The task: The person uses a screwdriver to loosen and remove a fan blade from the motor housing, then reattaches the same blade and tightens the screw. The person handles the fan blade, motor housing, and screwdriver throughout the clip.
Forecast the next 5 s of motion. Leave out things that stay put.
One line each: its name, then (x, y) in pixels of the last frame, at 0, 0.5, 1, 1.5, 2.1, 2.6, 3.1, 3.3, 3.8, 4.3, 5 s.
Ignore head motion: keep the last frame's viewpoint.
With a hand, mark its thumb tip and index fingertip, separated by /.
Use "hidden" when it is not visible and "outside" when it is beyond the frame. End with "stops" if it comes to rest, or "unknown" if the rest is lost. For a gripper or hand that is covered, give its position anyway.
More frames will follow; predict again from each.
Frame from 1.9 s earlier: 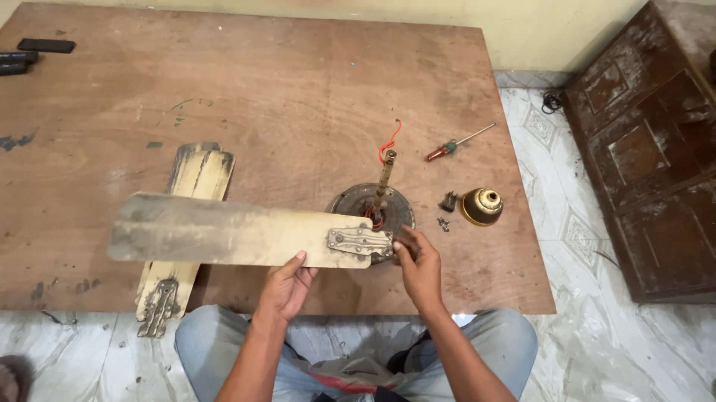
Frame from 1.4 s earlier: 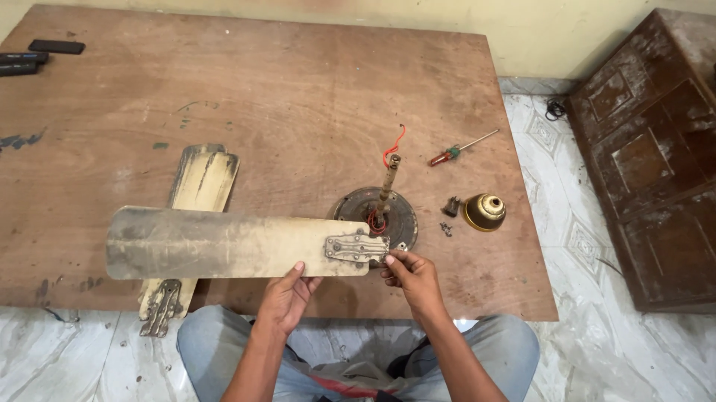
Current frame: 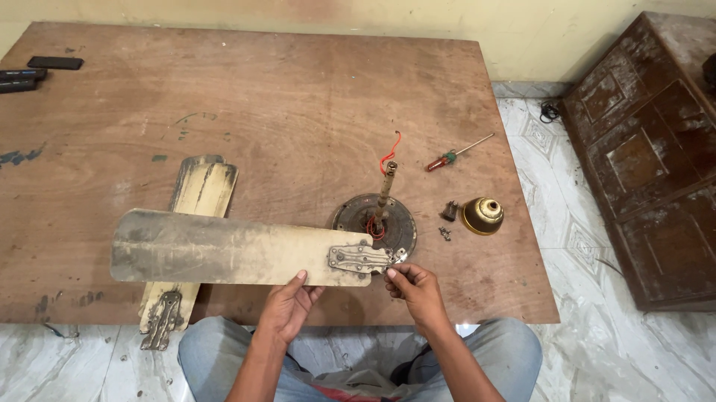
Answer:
cream fan blade with metal bracket: (248, 251) (230, 244) (249, 250) (243, 252) (251, 254) (250, 255) (248, 241) (242, 239) stops
left hand: (302, 271)/(309, 260) (281, 258)/(297, 249) (303, 264)/(303, 248) (301, 267)/(299, 251) (299, 264)/(300, 254) (299, 263)/(300, 254) (268, 248)/(289, 242) (284, 259)/(299, 244) (301, 267)/(303, 252) (299, 271)/(302, 259) (296, 283)/(294, 263)
right hand: (391, 272)/(387, 273) (385, 278)/(386, 271) (394, 271)/(391, 261) (387, 275)/(381, 270) (389, 268)/(384, 261) (389, 266)/(383, 259) (382, 279)/(382, 269) (388, 269)/(386, 262) (384, 273)/(379, 267) (380, 278)/(375, 275) (365, 301)/(363, 301)

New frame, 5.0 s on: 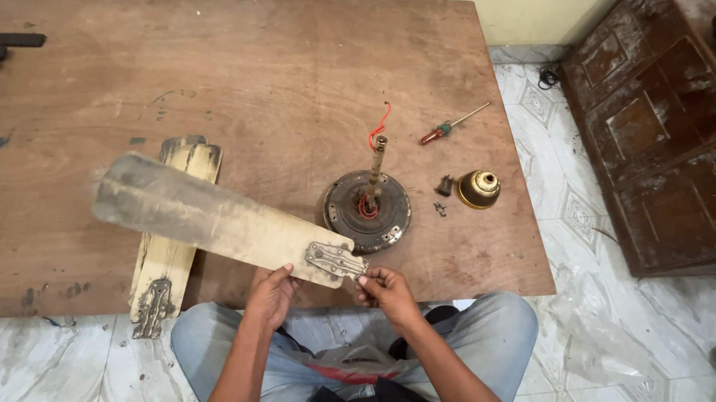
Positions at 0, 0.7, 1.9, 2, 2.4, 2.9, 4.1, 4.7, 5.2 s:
cream fan blade with metal bracket: (229, 224) (222, 249) (174, 265) (181, 261) (179, 240) (187, 235) (209, 242) (216, 237) (228, 234)
left hand: (291, 263)/(288, 244) (285, 276)/(293, 266) (239, 267)/(243, 256) (245, 263)/(251, 254) (253, 247)/(261, 239) (258, 240)/(265, 235) (280, 240)/(276, 238) stops
right hand: (362, 279)/(360, 279) (372, 279)/(368, 272) (411, 229)/(409, 232) (417, 224)/(414, 229) (388, 239)/(389, 244) (406, 227)/(413, 229) (401, 227)/(402, 233) (402, 227)/(403, 234) (445, 214)/(448, 214)

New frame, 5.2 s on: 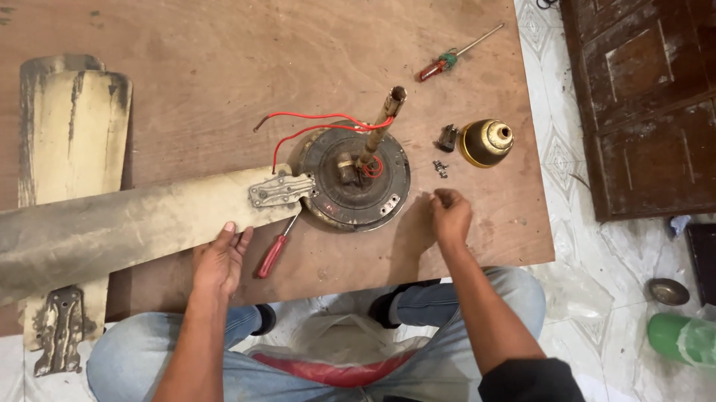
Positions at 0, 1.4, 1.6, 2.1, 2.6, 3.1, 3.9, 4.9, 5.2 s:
cream fan blade with metal bracket: (151, 223) (126, 222) (124, 222) (124, 222) (122, 223) (124, 223) (126, 221) (130, 222) (133, 222)
small dark screw: hidden (322, 199) (291, 181) (294, 181) (293, 179) (294, 179) (295, 177) (292, 181) hidden
right hand: (432, 193)/(434, 192) (329, 203)/(325, 196) (306, 184)/(299, 176) (304, 174)/(298, 175) (300, 180)/(295, 174) (301, 177)/(296, 173) (297, 176)/(307, 174) (308, 197)/(307, 188) (404, 199)/(406, 191)

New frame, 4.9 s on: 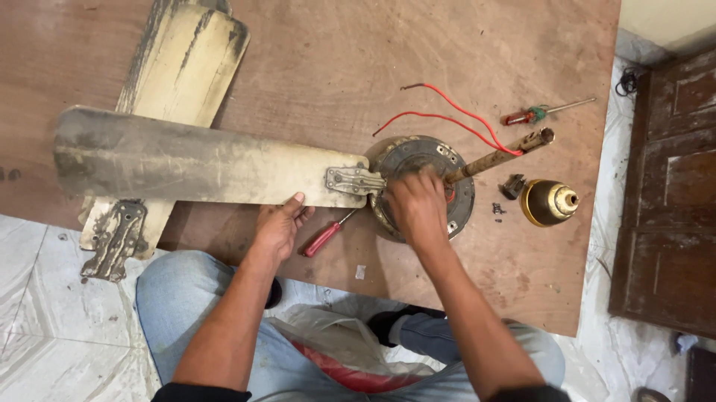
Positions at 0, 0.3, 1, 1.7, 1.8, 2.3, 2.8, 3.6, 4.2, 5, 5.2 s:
cream fan blade with metal bracket: (217, 166) (222, 167) (234, 172) (220, 167) stops
small dark screw: hidden hidden hidden (507, 212) (499, 217) (387, 196) (380, 187) (382, 186) (381, 186) (383, 188) hidden
right hand: (389, 198)/(393, 189) (470, 229)/(473, 222) (507, 213)/(511, 211) (509, 213)/(514, 214) (497, 216)/(500, 218) (391, 200)/(393, 191) (384, 195)/(382, 183) (387, 191)/(385, 187) (386, 192)/(385, 186) (383, 193)/(389, 189) (379, 195)/(391, 195)

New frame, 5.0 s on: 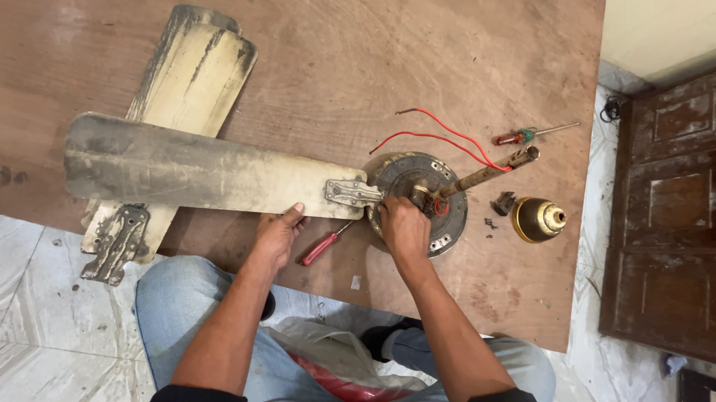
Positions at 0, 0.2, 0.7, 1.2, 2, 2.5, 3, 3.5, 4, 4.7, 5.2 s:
cream fan blade with metal bracket: (222, 173) (221, 175) (228, 179) (236, 184) (243, 182) stops
round fan motor housing with rod and red wires: (416, 203) (416, 203) (416, 203) (411, 207) (407, 207) (408, 209) (402, 207) (407, 211) (411, 211) stops
red-handled screwdriver: (324, 245) (324, 245) (324, 245) (324, 245) (330, 266) (339, 288) (340, 261) (368, 221) (418, 187) (405, 203) (409, 196)
left hand: (301, 205)/(300, 200) (301, 204)/(299, 202) (297, 205)/(295, 201) (296, 208)/(291, 199) (309, 276)/(308, 266) (333, 290)/(334, 270) (339, 261)/(339, 234) (366, 226)/(367, 202) (412, 187)/(421, 151) (400, 202)/(405, 188) (408, 193)/(417, 173)
right hand: (380, 208)/(387, 204) (377, 209)/(389, 210) (473, 153)/(490, 121) (467, 132)/(490, 138) (466, 132)/(488, 137) (467, 131)/(483, 138) (466, 130)/(481, 135) (480, 125)/(490, 134) stops

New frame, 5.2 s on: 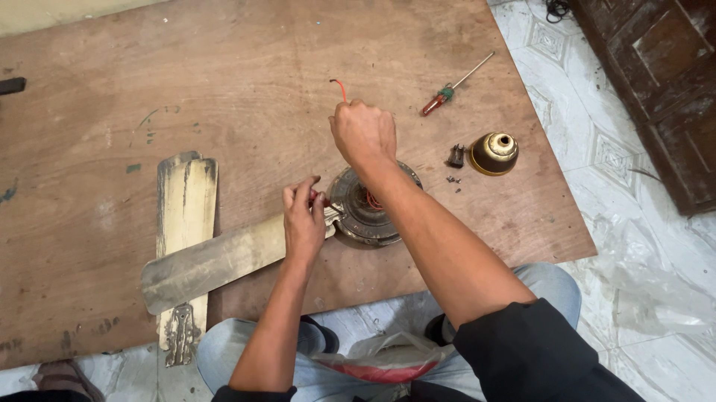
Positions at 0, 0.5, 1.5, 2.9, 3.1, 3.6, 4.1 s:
round fan motor housing with rod and red wires: (374, 203) (365, 208) stops
right hand: (332, 120)/(347, 121) (327, 125)/(343, 125) (323, 129)/(340, 128) stops

